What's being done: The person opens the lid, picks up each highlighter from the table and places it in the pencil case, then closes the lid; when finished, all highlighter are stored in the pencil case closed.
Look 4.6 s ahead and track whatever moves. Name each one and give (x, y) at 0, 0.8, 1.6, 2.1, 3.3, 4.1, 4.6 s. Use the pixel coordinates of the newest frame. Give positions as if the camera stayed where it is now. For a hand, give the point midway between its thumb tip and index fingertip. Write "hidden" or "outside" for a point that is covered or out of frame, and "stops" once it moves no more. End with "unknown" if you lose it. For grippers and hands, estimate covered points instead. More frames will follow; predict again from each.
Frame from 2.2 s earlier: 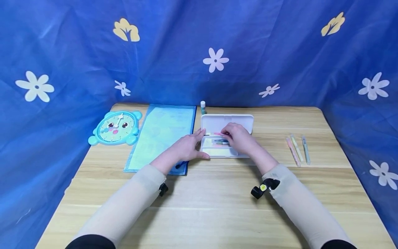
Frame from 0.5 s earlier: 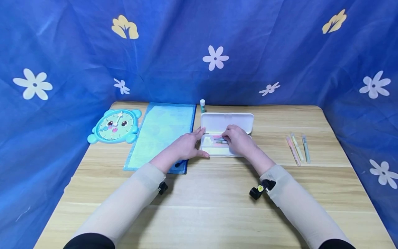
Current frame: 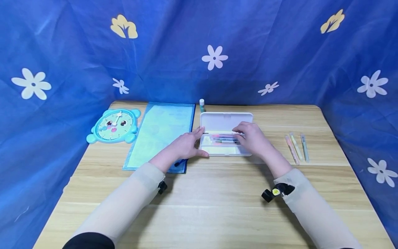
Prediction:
orange highlighter: (292, 149) hidden (290, 147) (287, 143) (227, 138) (216, 152) (221, 152)
right hand: (223, 133) (268, 136) (280, 149) (277, 141) (217, 138) (205, 151) (208, 147)

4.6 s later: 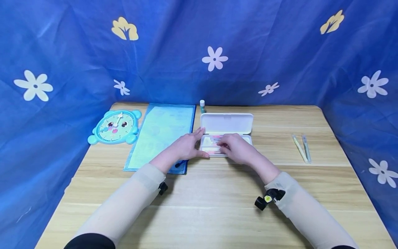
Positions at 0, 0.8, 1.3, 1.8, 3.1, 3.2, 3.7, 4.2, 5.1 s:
yellow highlighter: (300, 149) (300, 149) (300, 149) (301, 148) (288, 130) (284, 128) (253, 130) (229, 137) (217, 150)
right hand: (208, 147) (251, 137) (281, 138) (289, 144) (276, 128) (271, 127) (240, 129) (218, 137) (205, 150)

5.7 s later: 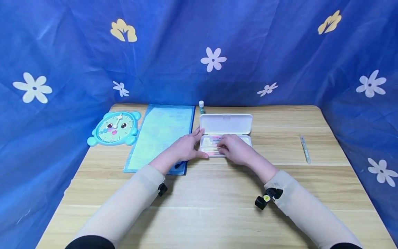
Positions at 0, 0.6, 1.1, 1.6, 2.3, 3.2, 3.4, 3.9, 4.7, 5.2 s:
light blue highlighter: (305, 149) (305, 149) (307, 150) (307, 150) (307, 147) (293, 127) (287, 124) (265, 121) (226, 137) (218, 147)
right hand: (207, 149) (233, 140) (272, 135) (295, 143) (296, 147) (282, 128) (275, 125) (254, 122) (215, 138) (205, 149)

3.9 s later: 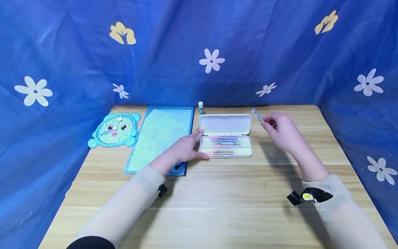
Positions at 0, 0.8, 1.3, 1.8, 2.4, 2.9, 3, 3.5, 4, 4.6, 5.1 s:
light blue highlighter: (262, 120) (225, 138) (217, 148) stops
right hand: (252, 122) (215, 138) (205, 149) (205, 151) (206, 149) (210, 145) (213, 144) (231, 137) (245, 121) (239, 120) (238, 120)

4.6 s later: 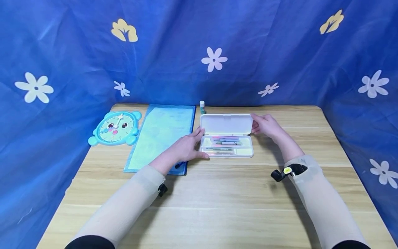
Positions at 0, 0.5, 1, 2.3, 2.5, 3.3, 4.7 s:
white pencil case with hinged lid: (226, 134) (227, 134) (227, 135) (227, 139) (227, 140) (228, 143) (227, 145)
right hand: (241, 120) (240, 120) (240, 121) (241, 127) (242, 129) (239, 136) (237, 143)

